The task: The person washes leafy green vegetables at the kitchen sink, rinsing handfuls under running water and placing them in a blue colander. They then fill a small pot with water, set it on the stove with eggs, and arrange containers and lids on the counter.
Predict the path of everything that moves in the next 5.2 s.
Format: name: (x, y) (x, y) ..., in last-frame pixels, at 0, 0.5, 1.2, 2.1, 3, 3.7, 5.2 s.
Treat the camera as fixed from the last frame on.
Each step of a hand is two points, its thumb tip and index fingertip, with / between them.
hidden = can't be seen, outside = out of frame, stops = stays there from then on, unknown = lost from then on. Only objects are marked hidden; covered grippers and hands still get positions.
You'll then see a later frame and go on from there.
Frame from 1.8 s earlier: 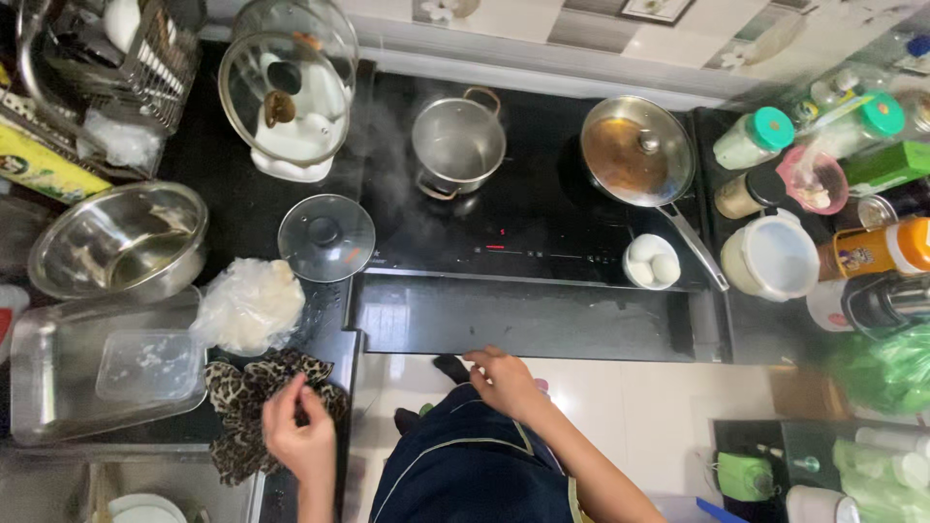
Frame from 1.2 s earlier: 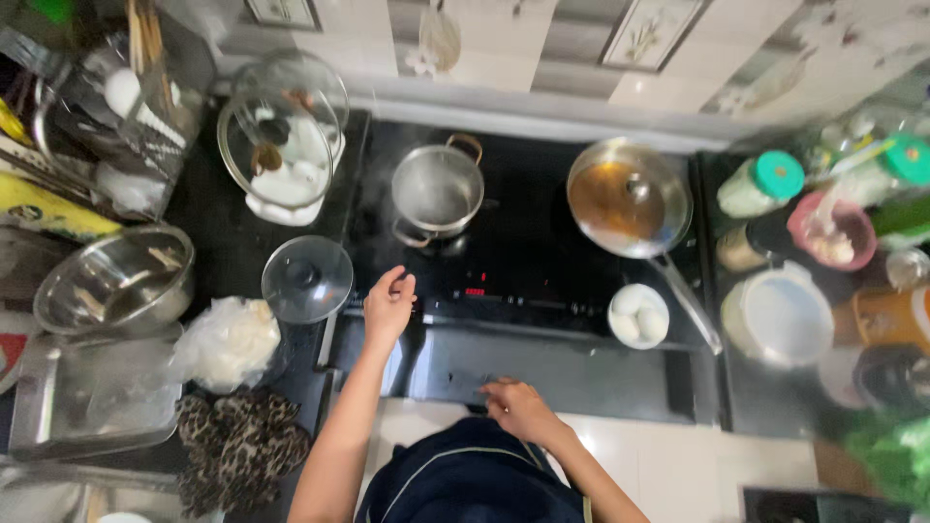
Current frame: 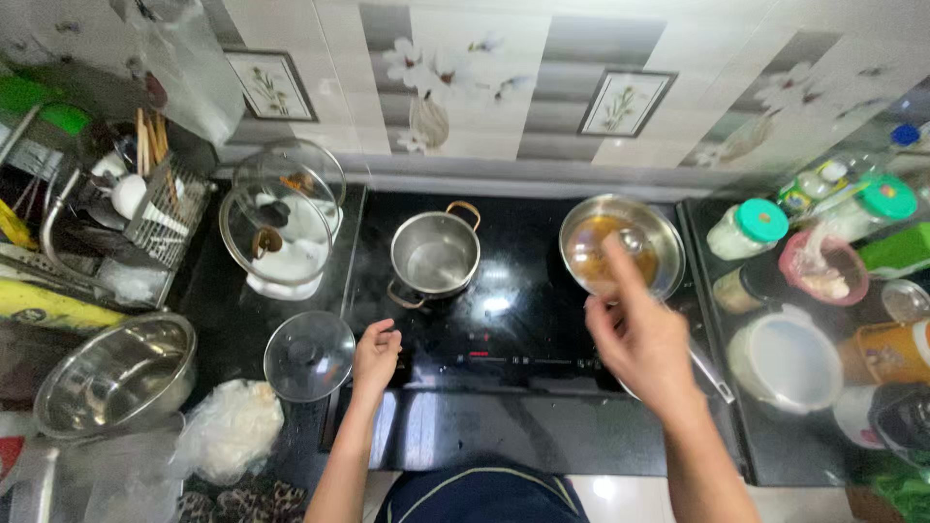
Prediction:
leopard-print cloth: (241, 507) outside outside hidden outside stops
left hand: (397, 331)/(390, 320) (297, 498)/(242, 499) outside/(291, 521) (304, 486)/(253, 491) (363, 503)/(344, 490) (648, 373)/(650, 366) (738, 353)/(732, 346)
right hand: (598, 310)/(619, 248) (512, 422)/(503, 401) outside (595, 410)/(591, 404) (578, 316)/(573, 310) (800, 398)/(777, 407) (831, 341)/(843, 330)

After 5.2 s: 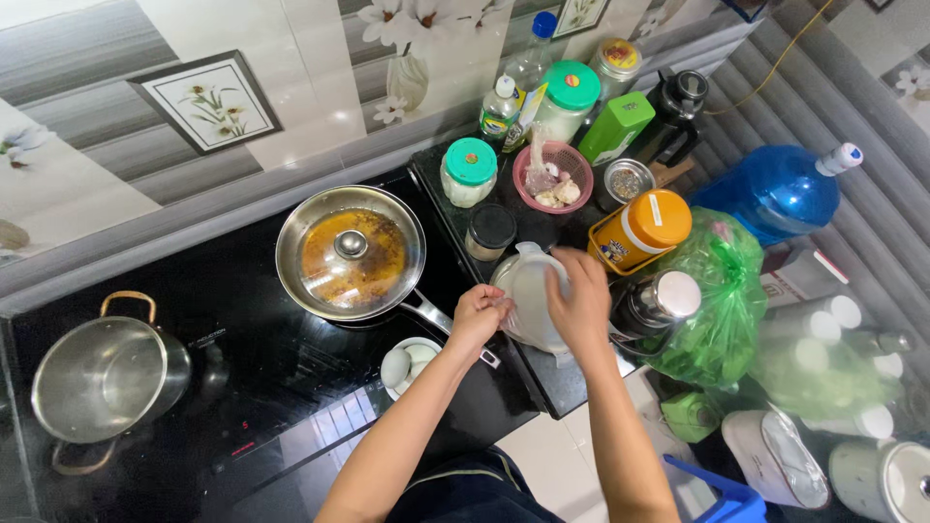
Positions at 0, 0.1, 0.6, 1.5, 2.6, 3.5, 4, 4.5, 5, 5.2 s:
round plastic clip-on lid: (539, 298) (545, 300) (558, 284) (263, 469) outside outside outside outside outside outside
round glass food container: (530, 301) (530, 301) (530, 301) (528, 316) (132, 328) (111, 331) (98, 348) (1, 368) (41, 368) (64, 362)
left hand: (508, 301)/(504, 294) (511, 300)/(508, 294) (527, 284)/(520, 264) outside/(209, 518) outside outside outside outside outside outside
right hand: (553, 274)/(559, 258) (580, 316)/(581, 312) (555, 344)/(555, 339) (557, 351)/(554, 328) (171, 325)/(161, 292) (157, 322)/(119, 269) (155, 331)/(70, 327) (94, 342)/outside (124, 345)/(18, 357) (147, 342)/(46, 350)

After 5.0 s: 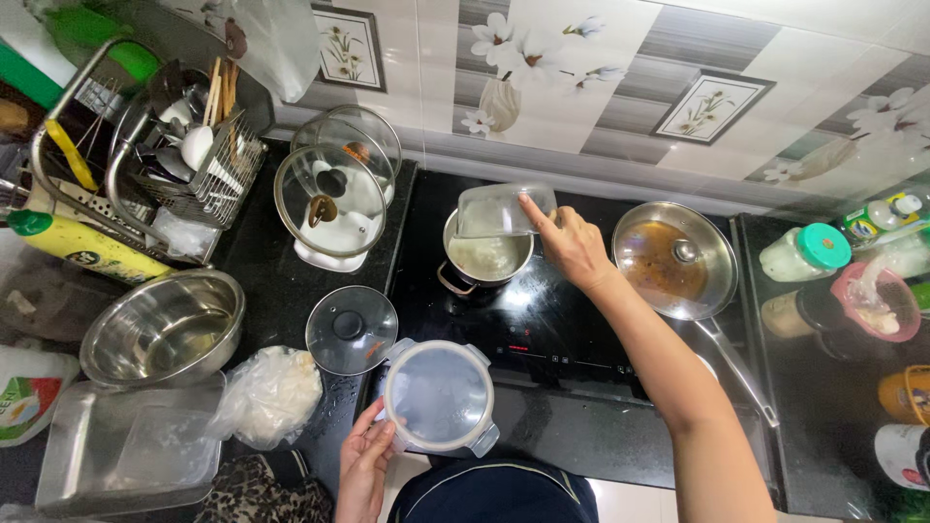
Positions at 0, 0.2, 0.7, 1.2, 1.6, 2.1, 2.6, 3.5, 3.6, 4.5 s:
round plastic clip-on lid: (437, 395) (428, 395) (424, 397) (425, 395) (429, 394) (433, 390) (437, 390) (452, 387) (457, 390) (543, 340)
round glass food container: (504, 211) (500, 215) (511, 213) (522, 213) (512, 220) (516, 225) (563, 240) (576, 310) (574, 308) (573, 293)
left hand: (390, 423)/(385, 399) (382, 427)/(376, 403) (378, 429)/(373, 404) (376, 427)/(371, 402) (380, 425)/(375, 402) (385, 420)/(382, 396) (388, 417)/(385, 393) (404, 414)/(400, 392) (408, 420)/(404, 395) (501, 370)/(491, 344)
right hand: (548, 227)/(522, 197) (542, 234)/(518, 202) (548, 231)/(560, 186) (552, 238)/(566, 202) (547, 234)/(559, 187) (554, 242)/(542, 199) (601, 251)/(607, 203) (599, 338)/(606, 325) (597, 334)/(601, 320) (605, 323)/(593, 319)

